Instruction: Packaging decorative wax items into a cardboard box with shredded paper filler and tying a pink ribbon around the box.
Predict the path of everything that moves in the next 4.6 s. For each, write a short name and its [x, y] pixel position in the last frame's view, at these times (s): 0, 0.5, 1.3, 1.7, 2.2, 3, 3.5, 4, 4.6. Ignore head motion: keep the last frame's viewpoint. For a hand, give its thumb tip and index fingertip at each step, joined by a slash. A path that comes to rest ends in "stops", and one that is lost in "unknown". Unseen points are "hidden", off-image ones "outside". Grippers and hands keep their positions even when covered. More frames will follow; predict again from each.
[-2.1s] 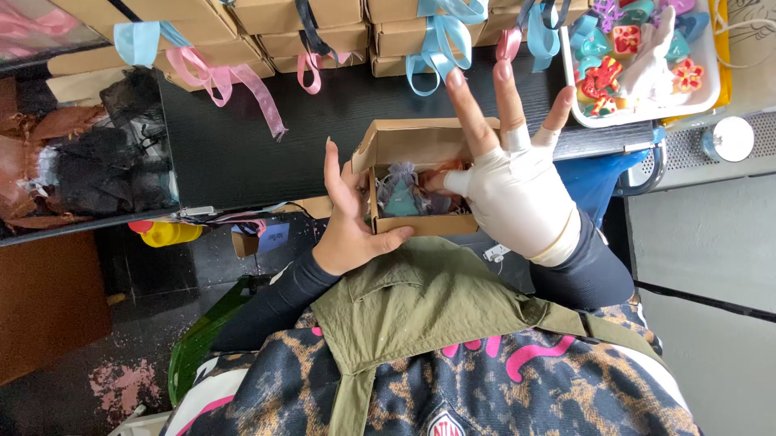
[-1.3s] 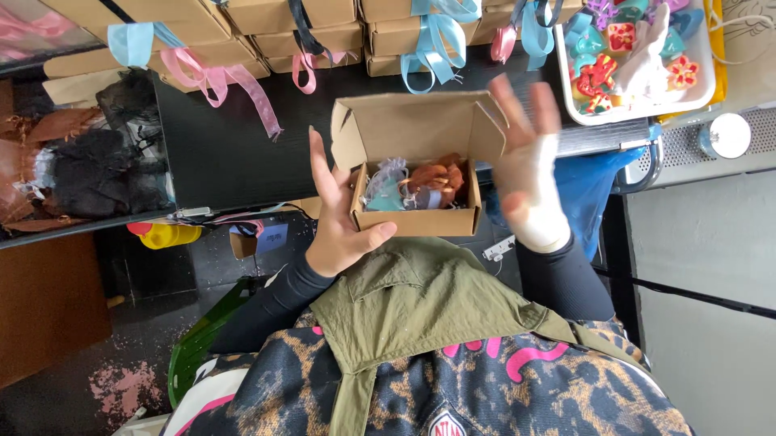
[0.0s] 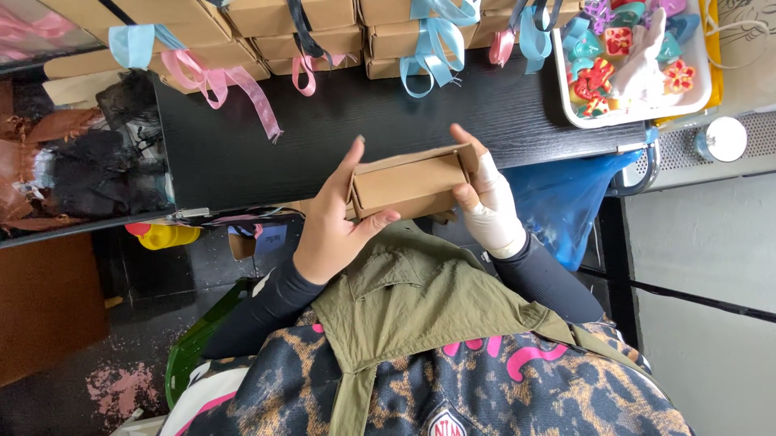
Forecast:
small brown cardboard box: [412, 184] [403, 198] [397, 121] [402, 100] stops
black ribbon: hidden hidden hidden hidden [185, 225] [183, 228] [181, 224] [168, 216] [303, 252]
left hand: [397, 216]/[357, 147] [377, 217]/[358, 179] [364, 195]/[362, 159] [161, 231]/[148, 211] [168, 218]/[164, 212] [155, 222]/[157, 214] [157, 219]/[153, 217] [140, 208]/[134, 206] [285, 272]/[289, 259]
right hand: [456, 191]/[461, 129] [441, 215]/[442, 174] [397, 191]/[402, 133] [401, 158]/[405, 116] [402, 156]/[405, 118] [405, 152]/[405, 116] [403, 154]/[403, 117] [405, 153]/[404, 116] [384, 204]/[374, 176]

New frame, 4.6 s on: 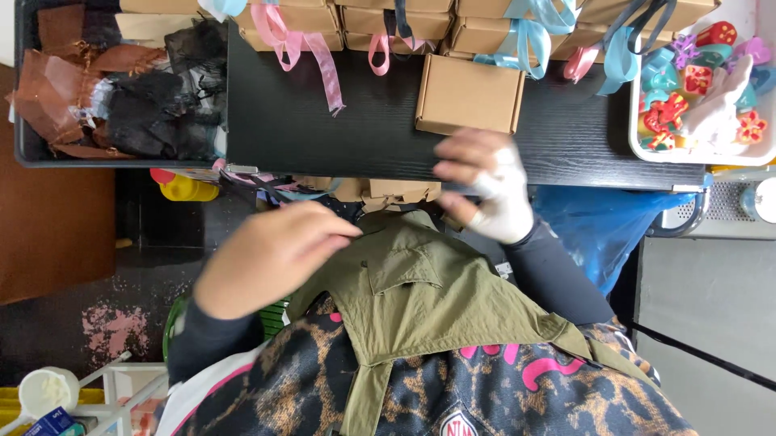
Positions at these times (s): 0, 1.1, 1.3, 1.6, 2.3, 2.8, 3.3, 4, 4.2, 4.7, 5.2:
small brown cardboard box: [469, 96] [469, 96] [469, 96] [469, 96] [469, 96] [469, 96] [469, 96] [467, 117] [465, 136] [430, 156] [420, 191]
black ribbon: [364, 229] [510, 199] [477, 180] [413, 206] [423, 179] [439, 206] [451, 192] [397, 189] [405, 196] [440, 192] [478, 186]
left hand: [342, 245]/[349, 233] [309, 166]/[310, 142] [300, 163]/[302, 136] [358, 190]/[371, 152] [351, 180]/[372, 163] [354, 204]/[359, 206] [382, 183]/[366, 181] [360, 194]/[389, 156] [385, 178]/[386, 140] [419, 153]/[392, 109] [407, 165]/[428, 120]
right hand: [440, 198]/[441, 168] [634, 203]/[636, 200] [623, 193]/[637, 189] [490, 210]/[476, 176] [483, 205]/[484, 190] [526, 189]/[531, 200] [535, 185]/[533, 199] [473, 164]/[504, 91] [462, 185]/[508, 113] [427, 239]/[489, 151] [482, 182]/[454, 191]

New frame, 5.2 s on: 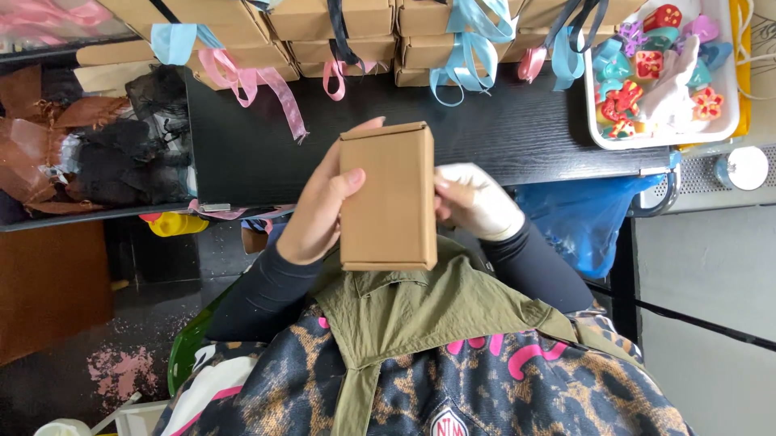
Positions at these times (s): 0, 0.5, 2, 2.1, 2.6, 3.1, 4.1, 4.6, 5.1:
small brown cardboard box: [387, 196] [391, 166] [420, 157] [421, 158] [416, 159] [424, 154] [433, 155] [436, 157] [458, 156]
black ribbon: [439, 185] [456, 155] [466, 140] [476, 138] [513, 138] [522, 145] [458, 145] [417, 166] [450, 152]
left hand: [361, 174]/[380, 127] [380, 146]/[347, 98] [427, 215]/[450, 107] [424, 219]/[453, 114] [418, 216]/[456, 137] [439, 223]/[459, 131] [450, 140]/[455, 104] [448, 137]/[432, 79] [435, 149]/[436, 109]
right hand: [445, 181]/[421, 192] [496, 147]/[492, 161] [499, 129]/[489, 134] [518, 127]/[509, 131] [599, 116]/[593, 117] [630, 144]/[643, 98] [562, 108]/[572, 119] [452, 126]/[456, 98] [473, 157]/[485, 154]

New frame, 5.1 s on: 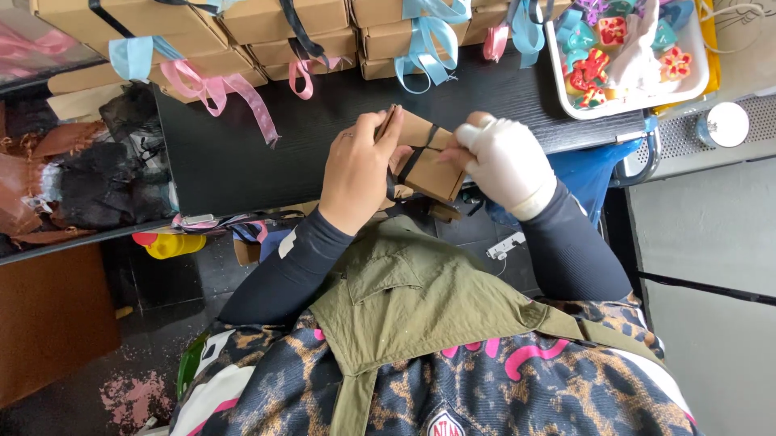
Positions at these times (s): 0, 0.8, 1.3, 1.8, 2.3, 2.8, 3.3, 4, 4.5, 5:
small brown cardboard box: [422, 155] [431, 167] [483, 173] [504, 102] [428, 162] [398, 167] [402, 158] stops
black ribbon: [421, 150] [424, 168] [477, 162] [474, 116] [434, 171] [397, 178] [420, 151] [443, 159] [401, 147] [396, 155]
left hand: [406, 149]/[401, 109] [390, 156]/[385, 115] [377, 181]/[379, 180] [442, 200]/[447, 204] [374, 176]/[382, 149] [385, 170]/[367, 134] [395, 143]/[349, 93] [436, 198]/[433, 170] [357, 147]/[342, 102] [362, 143]/[353, 139]
right hand: [445, 153]/[457, 148] [470, 173]/[465, 197] [528, 171]/[511, 183] [494, 150]/[470, 161] [486, 168]/[466, 165] [445, 179]/[468, 178] [449, 122]/[447, 137] [457, 116]/[445, 135] [455, 115]/[447, 146] [456, 117]/[446, 146]

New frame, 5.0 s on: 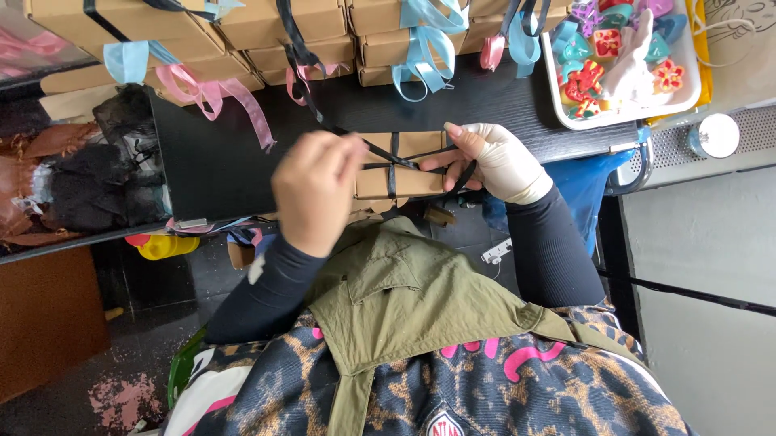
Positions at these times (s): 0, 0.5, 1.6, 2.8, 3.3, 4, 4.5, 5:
black ribbon: [395, 159] [407, 161] [399, 154] [417, 152] [407, 156] [402, 157] [397, 163] [405, 157]
left hand: [361, 146]/[352, 142] [400, 166]/[389, 159] [401, 166]/[409, 116] [414, 144]/[401, 106] [409, 186]/[432, 103] [381, 167]/[361, 174] [361, 189]/[355, 193] [398, 163]/[411, 154]
right hand: [454, 122]/[445, 150] [473, 131]/[444, 151] [404, 178]/[410, 155] [488, 241]/[486, 239] [420, 167]/[432, 136] [428, 156]/[438, 122] [441, 172]/[408, 159] [440, 169]/[415, 159]

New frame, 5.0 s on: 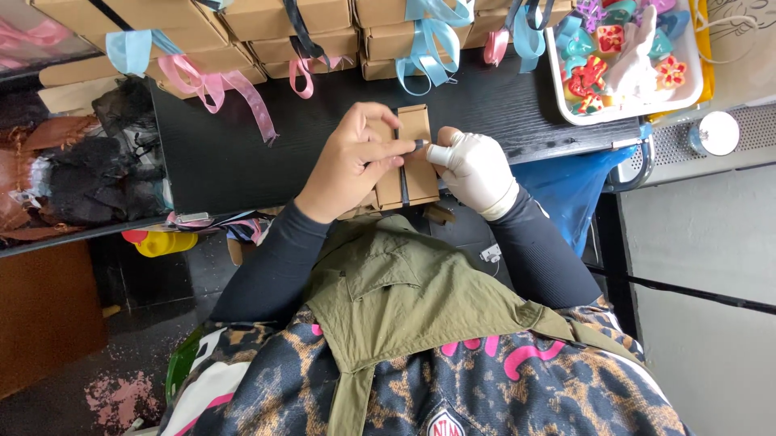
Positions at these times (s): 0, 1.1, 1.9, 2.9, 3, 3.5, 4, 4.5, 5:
small brown cardboard box: [403, 157] [403, 157] [403, 157] [396, 156] [394, 157] [389, 160] [315, 77] outside outside
black ribbon: [406, 151] [412, 162] [399, 158] [395, 157] [395, 159] [393, 161] [327, 66] outside outside
left hand: [399, 157]/[412, 149] [406, 162]/[414, 123] [398, 153]/[402, 146] [347, 165]/[321, 157] [345, 170]/[319, 165] [400, 221]/[377, 134] [391, 129]/[300, 82] outside [350, 1]/outside
right hand: [440, 165]/[416, 155] [443, 114]/[434, 128] [412, 156]/[422, 150] [429, 143]/[441, 154] [426, 142]/[438, 155] [416, 155]/[421, 156] [470, 116]/[451, 103] [467, 115]/[450, 107] [468, 113]/[450, 109]

